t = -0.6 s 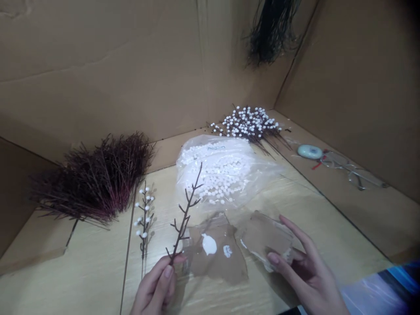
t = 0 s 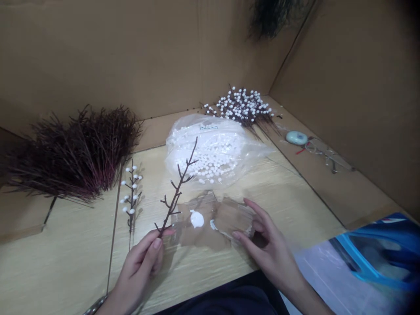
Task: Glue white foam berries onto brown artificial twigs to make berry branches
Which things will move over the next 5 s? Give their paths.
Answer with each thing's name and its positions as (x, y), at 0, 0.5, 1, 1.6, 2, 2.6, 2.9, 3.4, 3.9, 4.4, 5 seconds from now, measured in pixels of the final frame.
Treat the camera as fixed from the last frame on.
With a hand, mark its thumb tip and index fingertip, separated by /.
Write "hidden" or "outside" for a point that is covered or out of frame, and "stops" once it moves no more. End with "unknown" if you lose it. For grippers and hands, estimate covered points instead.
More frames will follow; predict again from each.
bare brown artificial twig: (178, 190) (166, 185) (172, 189) (161, 193) (158, 186) (165, 181) (184, 198) (191, 196) (185, 195) (185, 194) (182, 192)
white foam berry: hidden hidden hidden hidden (211, 179) (154, 238) (153, 244) (153, 243) (156, 240) stops
left hand: (160, 238)/(171, 235) (157, 236)/(168, 232) (155, 238)/(169, 240) (146, 236)/(162, 239) (146, 234)/(156, 244) (145, 246)/(163, 243) (151, 247)/(164, 244) (155, 245)/(166, 242) (155, 242)/(167, 242) (156, 241)/(167, 241) (155, 241)/(165, 239)
right hand: (238, 230)/(245, 200) (241, 176)/(232, 175) (209, 161)/(210, 156) (211, 162)/(215, 161) (210, 184)/(208, 179) (155, 241)/(150, 235) (156, 249)/(148, 241) (156, 249)/(147, 241) (162, 247)/(151, 238) (163, 245)/(153, 235) (161, 245)/(153, 235)

